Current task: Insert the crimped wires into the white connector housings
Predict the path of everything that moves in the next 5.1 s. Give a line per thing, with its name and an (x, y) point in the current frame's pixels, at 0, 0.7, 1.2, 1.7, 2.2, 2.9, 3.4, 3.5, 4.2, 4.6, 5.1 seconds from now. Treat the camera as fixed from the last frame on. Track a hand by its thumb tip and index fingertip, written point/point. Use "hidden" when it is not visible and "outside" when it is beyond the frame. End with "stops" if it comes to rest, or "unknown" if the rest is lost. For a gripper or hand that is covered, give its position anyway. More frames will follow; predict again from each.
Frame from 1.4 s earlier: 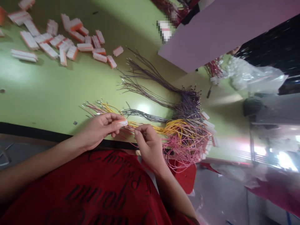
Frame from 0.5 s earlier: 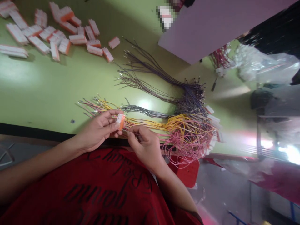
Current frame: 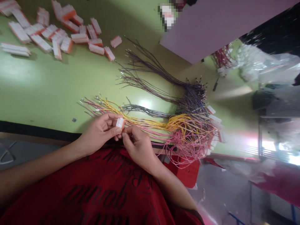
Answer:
white and orange connector housing: (120, 124) (118, 122) (125, 126) (124, 126) (125, 115) (128, 119) (129, 120) (129, 121) (131, 121) (133, 121) (133, 110)
pink crimped wire: (152, 142) (136, 144) (141, 158) (142, 158) (144, 145) (146, 147) (146, 148) (146, 149) (150, 152) (153, 155) (152, 142)
yellow crimped wire: hidden (131, 121) (140, 123) (134, 120) (137, 117) (136, 119) (145, 125) (145, 125) (142, 121) (150, 127) (142, 119)
grey crimped wire: hidden hidden hidden hidden hidden hidden hidden hidden hidden (156, 111) (142, 114)
left hand: (125, 128)/(119, 119) (122, 126)/(120, 119) (127, 130)/(128, 116) (125, 131)/(127, 115) (130, 118)/(129, 111) (131, 121)/(131, 114) (133, 122)/(132, 117) (134, 122)/(133, 117) (137, 124)/(135, 118) (139, 123)/(136, 114) (139, 113)/(135, 106)
right hand: (125, 133)/(122, 137) (139, 117)/(137, 123) (151, 120)/(148, 121) (141, 119)/(138, 123) (139, 117)/(135, 117) (140, 118)/(138, 125) (136, 120)/(135, 122) (137, 120)/(136, 122) (148, 113)/(144, 117) (163, 111)/(161, 111) (145, 115)/(142, 115)

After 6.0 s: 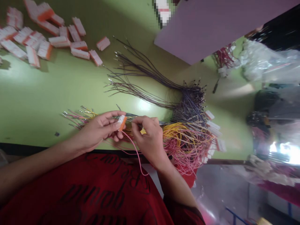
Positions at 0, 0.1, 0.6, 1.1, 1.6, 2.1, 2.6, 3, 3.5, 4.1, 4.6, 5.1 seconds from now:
left hand: (125, 123)/(125, 116) (125, 124)/(125, 116) (126, 127)/(125, 119) (126, 127)/(125, 120) (125, 128)/(125, 119) (126, 128)/(125, 121) (126, 128)/(126, 121) (126, 129)/(126, 121) (126, 128)/(125, 121) (126, 128)/(127, 118) (127, 128)/(130, 120) (126, 127)/(127, 119)
right hand: (136, 122)/(132, 126) (135, 122)/(131, 126) (132, 122)/(128, 130) (128, 123)/(125, 129) (129, 123)/(126, 128) (130, 124)/(126, 130) (129, 124)/(126, 130) (129, 125)/(126, 131) (130, 124)/(126, 126) (133, 124)/(130, 128) (131, 124)/(130, 127) (129, 123)/(128, 127)

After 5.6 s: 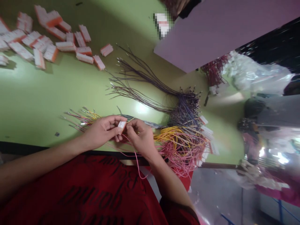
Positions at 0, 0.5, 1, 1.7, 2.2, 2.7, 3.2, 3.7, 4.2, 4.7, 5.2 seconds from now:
white and orange connector housing: (122, 126) (128, 115) (123, 109) (124, 109) (125, 110) (126, 113) (126, 114) (126, 116) (125, 112) (125, 113) (124, 114)
pink crimped wire: (138, 165) (149, 158) (142, 156) (142, 150) (141, 150) (141, 151) (141, 157) (140, 159) (144, 157) (140, 159) (141, 160)
yellow crimped wire: (132, 119) (141, 114) (138, 113) (133, 110) hidden hidden hidden hidden (136, 120) (136, 124) (137, 122)
brown crimped wire: hidden (150, 101) (127, 116) (133, 114) (131, 113) (130, 114) (129, 116) (129, 118) hidden hidden hidden
dark purple crimped wire: hidden hidden hidden hidden hidden hidden hidden hidden (159, 84) (159, 84) (181, 82)
left hand: (126, 128)/(127, 122) (133, 117)/(133, 110) (130, 111)/(127, 105) (129, 112)/(127, 105) (130, 112)/(128, 105) (130, 114)/(130, 108) (131, 118)/(128, 109) (134, 123)/(128, 110) (132, 114)/(127, 107) (131, 119)/(125, 108) (132, 120)/(125, 108)
right hand: (128, 126)/(127, 129) (156, 98)/(151, 99) (123, 125)/(123, 117) (137, 115)/(132, 116) (134, 113)/(132, 119) (132, 114)/(132, 121) (129, 115)/(129, 120) (133, 114)/(133, 120) (165, 86)/(160, 85) (167, 84)/(161, 85) (189, 80)/(183, 78)

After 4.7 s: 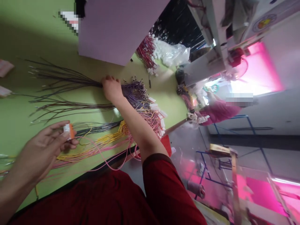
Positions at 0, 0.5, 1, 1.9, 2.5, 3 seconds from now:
yellow crimped wire: (89, 134) (89, 132) (87, 130) (82, 126) hidden hidden
dark purple crimped wire: (101, 84) (117, 76) (74, 128) (83, 130) (81, 130) (78, 132)
left hand: (78, 133)/(69, 124) (78, 135)/(69, 124) (75, 136)/(68, 123) (73, 129)/(70, 120) (75, 132)/(72, 121) (78, 134)/(74, 123)
right hand: (107, 81)/(104, 83) (122, 72)/(117, 71) (71, 132)/(68, 129) (87, 129)/(85, 133) (86, 128)/(87, 135) (79, 131)/(83, 140)

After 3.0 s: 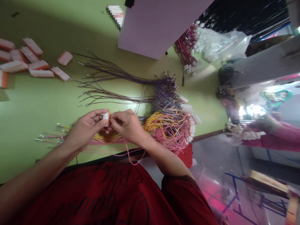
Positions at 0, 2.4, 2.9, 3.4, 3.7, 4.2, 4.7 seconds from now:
white and orange connector housing: hidden (9, 104) (18, 112) (53, 127) (92, 150) (94, 143) (100, 153)
white and orange connector housing: hidden outside (1, 122) (46, 152) (79, 174) (83, 158) (92, 171)
pink crimped wire: hidden (108, 149) (123, 156) (78, 172) (85, 165) (109, 149) (107, 150)
left hand: (112, 121)/(108, 111) outside (20, 113)/(15, 108) (56, 133)/(55, 131) (97, 161)/(96, 147) (95, 140)/(100, 135) (107, 156)/(99, 154)
right hand: (111, 119)/(113, 128) (115, 149)/(112, 151) (133, 156)/(132, 161) (87, 192)/(84, 172) (88, 173)/(91, 167) (110, 151)/(108, 148) (104, 150)/(107, 153)

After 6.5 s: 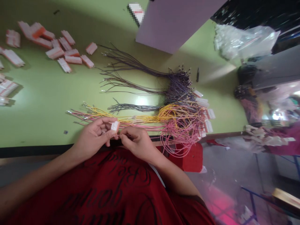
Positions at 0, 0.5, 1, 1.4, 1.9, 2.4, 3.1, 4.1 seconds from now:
white and orange connector housing: (115, 128) (108, 129) (116, 123) (114, 118) (117, 119) (118, 120) (120, 121) (121, 120)
white and orange connector housing: (104, 133) (103, 133) (103, 133) (102, 133) (104, 133) (106, 135) (111, 135) (110, 133)
pink crimped wire: (119, 134) (129, 144) (131, 139) (132, 134) (136, 140) (136, 143) (141, 143) (143, 149)
yellow crimped wire: hidden (125, 122) (108, 134) (123, 118) (125, 117) (130, 121) (134, 120) (140, 124)
left hand: (120, 131)/(116, 123) (112, 132)/(110, 124) (123, 128)/(121, 119) (119, 116)/(117, 112) (121, 118)/(119, 114) (123, 119)/(123, 116) (125, 121)/(122, 118) (129, 115)/(120, 109)
right hand: (121, 135)/(119, 143) (130, 119)/(129, 123) (118, 131)/(115, 134) (128, 118)/(124, 119) (129, 116)/(126, 120) (122, 118)/(121, 122) (128, 117)/(127, 121) (156, 114)/(153, 116)

